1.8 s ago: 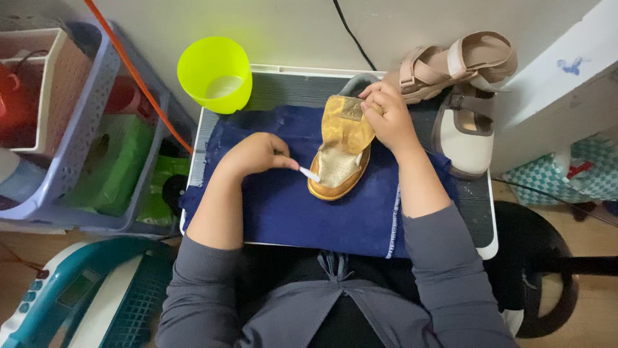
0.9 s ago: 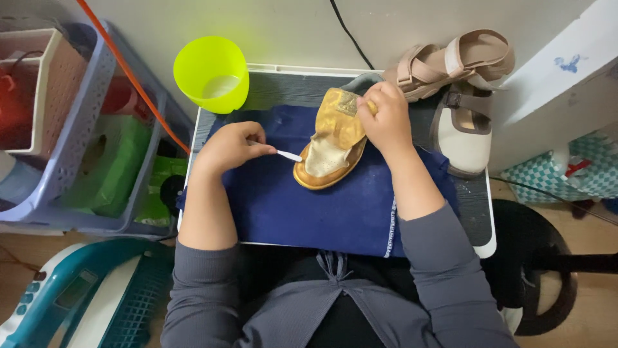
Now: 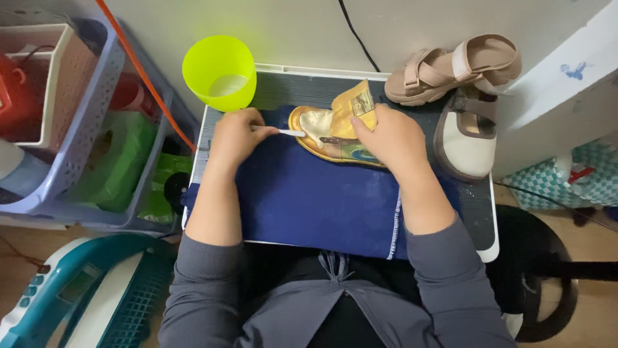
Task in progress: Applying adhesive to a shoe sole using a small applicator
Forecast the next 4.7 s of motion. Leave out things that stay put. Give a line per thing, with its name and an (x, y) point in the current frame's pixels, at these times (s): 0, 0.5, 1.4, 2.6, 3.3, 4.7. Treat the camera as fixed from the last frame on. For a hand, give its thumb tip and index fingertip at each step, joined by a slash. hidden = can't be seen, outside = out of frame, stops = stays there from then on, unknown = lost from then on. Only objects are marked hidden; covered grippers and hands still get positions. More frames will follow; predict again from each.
white toothbrush: (284, 131) (295, 142) (277, 124) (287, 129) (288, 132) (311, 150)
left hand: (276, 132)/(263, 128) (289, 142)/(282, 144) (270, 127)/(261, 129) (281, 128)/(273, 135) (281, 133)/(273, 140) (301, 148)/(290, 142)

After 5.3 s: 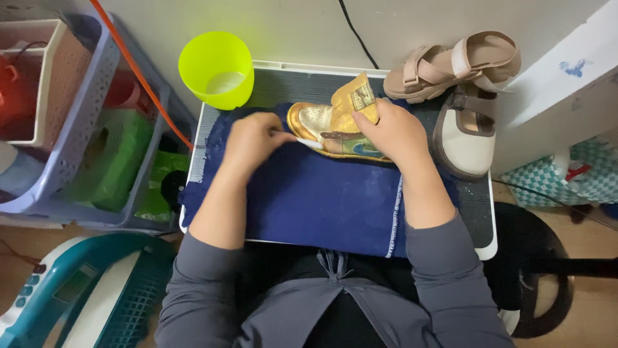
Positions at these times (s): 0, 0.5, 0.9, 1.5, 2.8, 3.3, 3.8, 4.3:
white toothbrush: (302, 141) (293, 131) (283, 124) (303, 141) (281, 121) (273, 124) (270, 120) (282, 134)
left hand: (294, 140)/(280, 133) (285, 135)/(270, 130) (275, 127)/(262, 125) (297, 142)/(285, 141) (273, 123)/(266, 131) (267, 128)/(261, 141) (265, 123)/(259, 138) (276, 135)/(270, 146)

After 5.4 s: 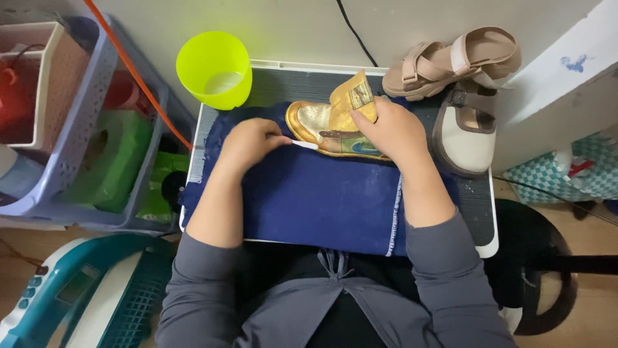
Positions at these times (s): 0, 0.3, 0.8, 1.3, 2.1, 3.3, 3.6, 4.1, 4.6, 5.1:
white toothbrush: (298, 143) (325, 155) (321, 145) (222, 73) (210, 58) (321, 137) (327, 138) (305, 133) (306, 141) (318, 157)
left hand: (289, 141)/(283, 139) (316, 154)/(307, 148) (313, 146)/(301, 142) (194, 81)/(196, 68) (195, 68)/(186, 69) (306, 134)/(292, 130) (313, 139)/(301, 135) (295, 131)/(282, 129) (297, 142)/(286, 140) (307, 155)/(299, 153)

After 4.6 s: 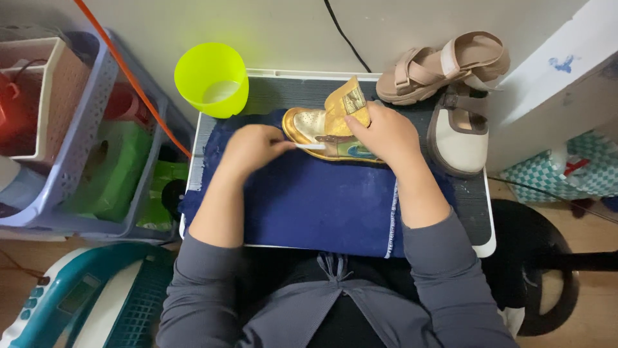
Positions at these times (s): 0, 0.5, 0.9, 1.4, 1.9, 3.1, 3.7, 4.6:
white toothbrush: (303, 146) (315, 162) (313, 160) (318, 161) (326, 161) (306, 150) (283, 136) (289, 140)
left hand: (294, 147)/(284, 146) (304, 160)/(296, 158) (302, 158)/(293, 156) (308, 158)/(299, 155) (317, 160)/(309, 157) (298, 151)/(289, 151) (274, 139)/(266, 146) (280, 140)/(269, 141)

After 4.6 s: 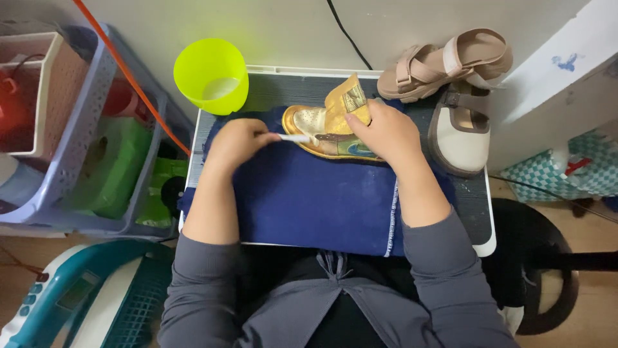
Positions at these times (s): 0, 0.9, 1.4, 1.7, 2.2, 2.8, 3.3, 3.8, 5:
white toothbrush: (289, 137) (322, 154) (328, 140) (313, 136) (321, 143) (304, 139) (298, 142) (299, 143) (298, 151)
left hand: (279, 138)/(269, 138) (313, 152)/(302, 150) (316, 143)/(306, 140) (302, 137)/(290, 134) (311, 144)/(299, 144) (296, 140)/(282, 139) (287, 144)/(276, 143) (291, 143)/(280, 145) (290, 152)/(280, 152)

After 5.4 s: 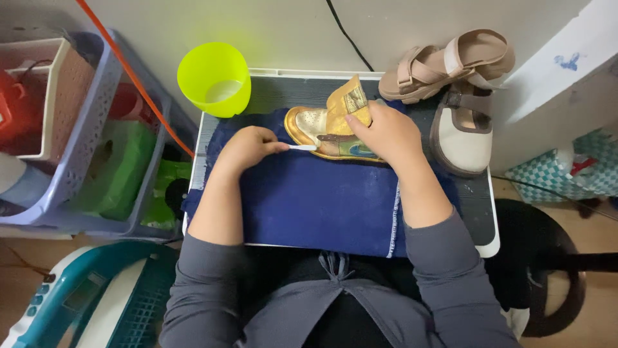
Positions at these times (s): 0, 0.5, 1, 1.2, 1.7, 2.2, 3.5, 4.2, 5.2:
white toothbrush: (295, 147) (274, 124) (281, 134) (273, 125) (291, 147) (290, 146) (311, 144) (309, 139) (320, 140)
left hand: (288, 147)/(278, 150) (267, 129)/(257, 136) (273, 137)/(264, 145) (266, 130)/(257, 139) (283, 146)/(273, 145) (282, 146)/(273, 143) (306, 143)/(297, 136) (303, 138)/(286, 131) (313, 141)/(298, 139)
right hand: (347, 120)/(366, 125) (347, 117)/(366, 122) (347, 117)/(366, 122) (347, 117)/(366, 123) (347, 118)/(366, 121) (347, 117)/(365, 125) (338, 129)/(333, 137) (336, 121)/(333, 140) (342, 114)/(340, 140)

